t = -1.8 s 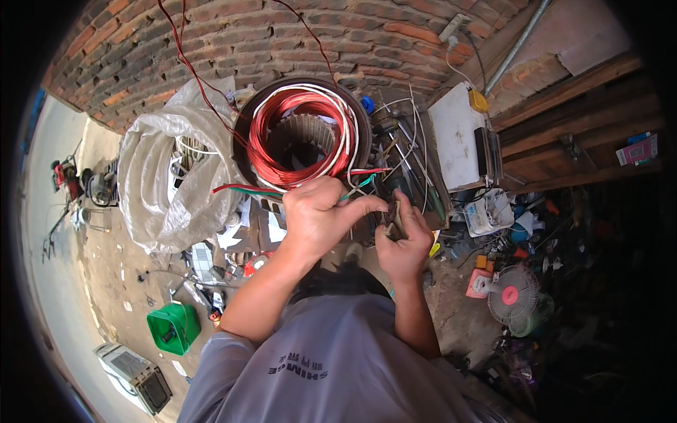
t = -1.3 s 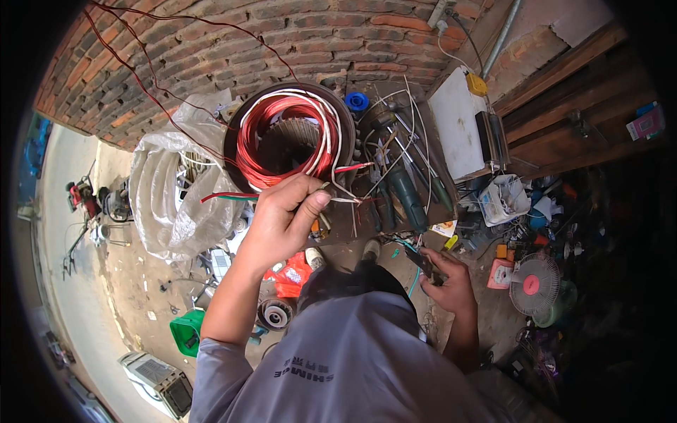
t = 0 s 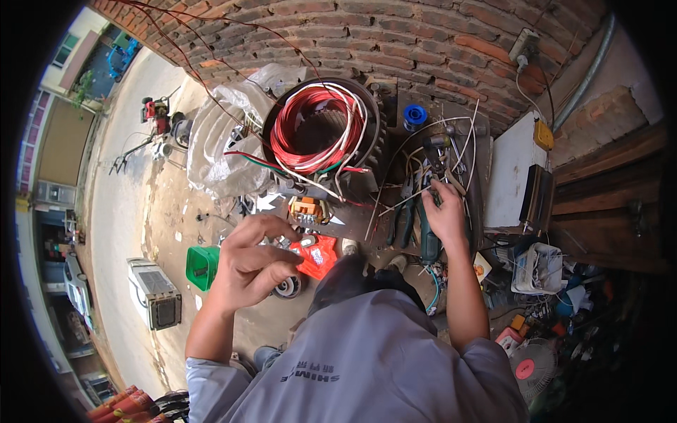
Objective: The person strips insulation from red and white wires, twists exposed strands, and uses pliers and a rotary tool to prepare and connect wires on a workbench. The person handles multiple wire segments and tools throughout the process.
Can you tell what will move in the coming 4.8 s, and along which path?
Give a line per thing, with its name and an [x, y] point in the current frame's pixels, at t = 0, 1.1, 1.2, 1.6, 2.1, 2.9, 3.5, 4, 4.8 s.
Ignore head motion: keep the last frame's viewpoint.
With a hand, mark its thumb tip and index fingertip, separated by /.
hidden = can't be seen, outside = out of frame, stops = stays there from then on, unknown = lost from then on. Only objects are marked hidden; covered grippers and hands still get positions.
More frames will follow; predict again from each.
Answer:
green rotary tool: [428, 235] [428, 235] [428, 235] [428, 235] [428, 235] [430, 215] [431, 253] [420, 280] [387, 268]
short copper wire piece: hidden [335, 211] [336, 212] [332, 213] [334, 227] [330, 220] [327, 214] [330, 220] [329, 220]
left hand: [301, 261]/[301, 223] [323, 210]/[324, 204] [325, 212]/[326, 205] [322, 210]/[323, 205] [329, 232]/[329, 221] [333, 198]/[328, 189] stops
right hand: [422, 194]/[429, 180] [339, 225]/[343, 219] [339, 220]/[346, 214] [337, 223]/[343, 219] [337, 235]/[343, 235] [422, 225]/[442, 218] [418, 250]/[429, 242] [405, 280]/[416, 264] [370, 292]/[397, 251]

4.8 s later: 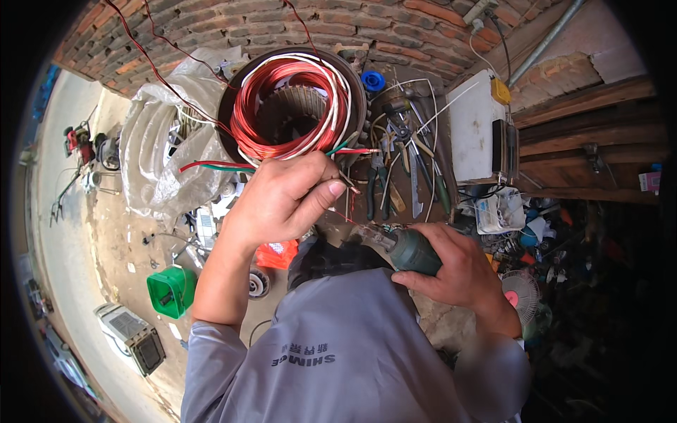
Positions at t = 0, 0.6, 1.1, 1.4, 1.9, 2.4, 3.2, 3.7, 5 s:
green rotary tool: [409, 250] [399, 243] [389, 237] [389, 238] [391, 243] [395, 249] [399, 253] [393, 248] [407, 261]
right hand: [395, 278]/[411, 229] [384, 269]/[404, 225] [373, 267]/[394, 220] [374, 267]/[395, 223] [377, 270]/[395, 228] [380, 275]/[399, 234] [383, 279]/[402, 235] [378, 272]/[395, 232] [394, 285]/[414, 244]

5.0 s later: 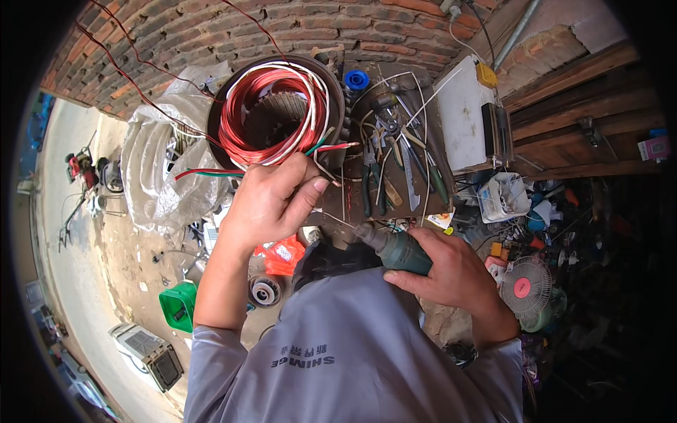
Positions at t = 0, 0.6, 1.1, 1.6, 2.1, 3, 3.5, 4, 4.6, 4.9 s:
green rotary tool: [401, 252] [426, 246] [434, 232] [426, 237] [408, 234] [386, 231] [377, 234] [368, 237] [366, 241] [366, 243]
short copper wire piece: [332, 217] [338, 211] [316, 202] [313, 218] [310, 233] [312, 230] [308, 225] stops
left hand: [322, 185]/[311, 187] [321, 209]/[325, 187] [312, 223]/[311, 206] [290, 244]/[318, 222] [308, 243]/[290, 232] [311, 241]/[292, 231] stops
right hand: [391, 278]/[408, 235] [411, 273]/[423, 232] [425, 254]/[427, 220] [417, 263]/[421, 221] [402, 263]/[407, 212] [380, 259]/[385, 212] [370, 259]/[378, 219] [358, 261]/[367, 229] [356, 263]/[368, 236] [355, 264]/[366, 237]

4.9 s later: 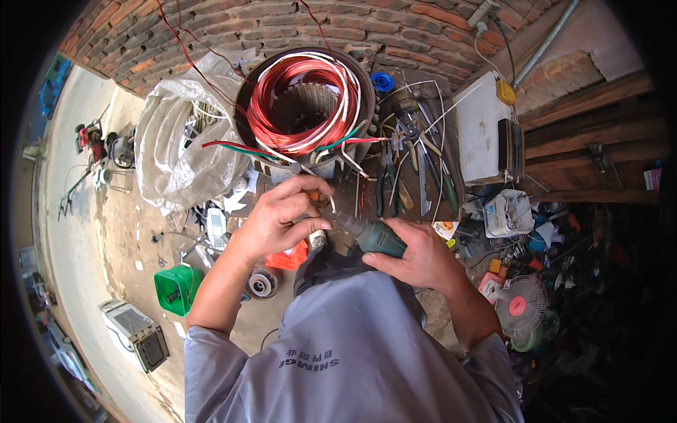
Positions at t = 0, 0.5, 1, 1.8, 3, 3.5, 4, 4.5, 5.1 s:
green rotary tool: [380, 239] [383, 242] [388, 246] [396, 253] [424, 219] [416, 236] [404, 236] [405, 238] [415, 234]
short copper wire piece: [327, 214] [331, 215] [338, 215] [342, 217] [350, 211] [352, 218] stops
left hand: [328, 230]/[311, 220] [328, 229]/[311, 220] [327, 227]/[311, 219] [325, 226]/[308, 219] [330, 220]/[318, 213] [326, 218]/[335, 205] stops
right hand: [367, 259]/[380, 233] [372, 264]/[382, 233] [378, 267]/[388, 238] [384, 272]/[396, 243] [409, 231]/[420, 212] [405, 262]/[412, 219] [394, 260]/[401, 220] [395, 260]/[404, 226] [405, 250]/[414, 218]

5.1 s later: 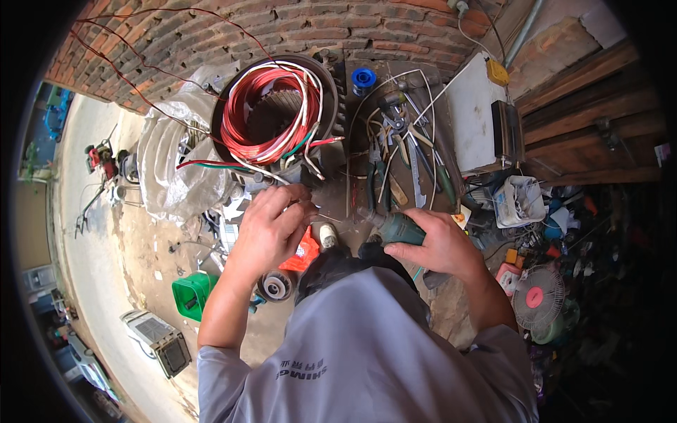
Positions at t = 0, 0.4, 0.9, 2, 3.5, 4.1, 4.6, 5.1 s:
green rotary tool: [401, 231] [395, 165] [390, 158] hidden hidden hidden hidden hidden
short copper wire piece: [328, 218] hidden hidden [327, 167] [333, 151] [328, 155] [333, 147] [342, 162]
long white-sleeved lead wire: [273, 176] [273, 176] [273, 176] [303, 170] [310, 161] [310, 162] [309, 158] [319, 165]
left hand: [307, 218]/[310, 208] [341, 261]/[352, 250] [274, 231]/[287, 206] [314, 180]/[313, 167] [318, 169]/[312, 159] [312, 172]/[302, 164] [321, 171]/[313, 146] [318, 174]/[318, 161]
right hand: [389, 248]/[400, 214] [388, 178]/[404, 160] [383, 170]/[398, 154] [334, 170]/[334, 160] [335, 143]/[340, 149] [338, 143]/[338, 145] [334, 142]/[342, 146] [344, 159]/[351, 164]

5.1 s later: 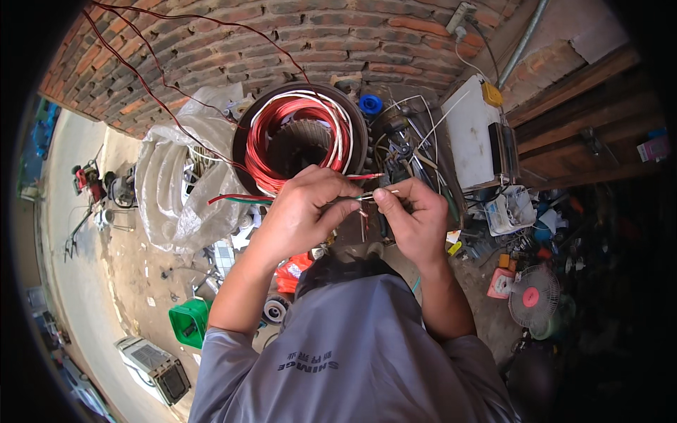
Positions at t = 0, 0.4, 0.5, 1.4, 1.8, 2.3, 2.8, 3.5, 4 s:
short copper wire piece: [376, 195] [370, 204] [374, 201] [380, 220] [378, 227] [372, 233] [361, 228] [364, 215] [359, 221]
long white-sleeved lead wire: [357, 199] [357, 206] [357, 206] [361, 219] [360, 222] [356, 226] stops
left hand: [353, 206]/[353, 194] [354, 211]/[352, 205] [354, 211]/[353, 206] [353, 224]/[355, 216] [351, 226]/[355, 219] [349, 231]/[351, 226] [345, 234]/[348, 231] [346, 235]/[349, 229] [341, 231]/[348, 227]
right hand: [377, 192]/[382, 195] [370, 198]/[378, 198] [371, 200]/[377, 197] [386, 203]/[393, 191] [374, 229]/[378, 222] [371, 231]/[373, 227] [364, 230]/[367, 226] [367, 239]/[366, 224] [361, 231]/[363, 229]

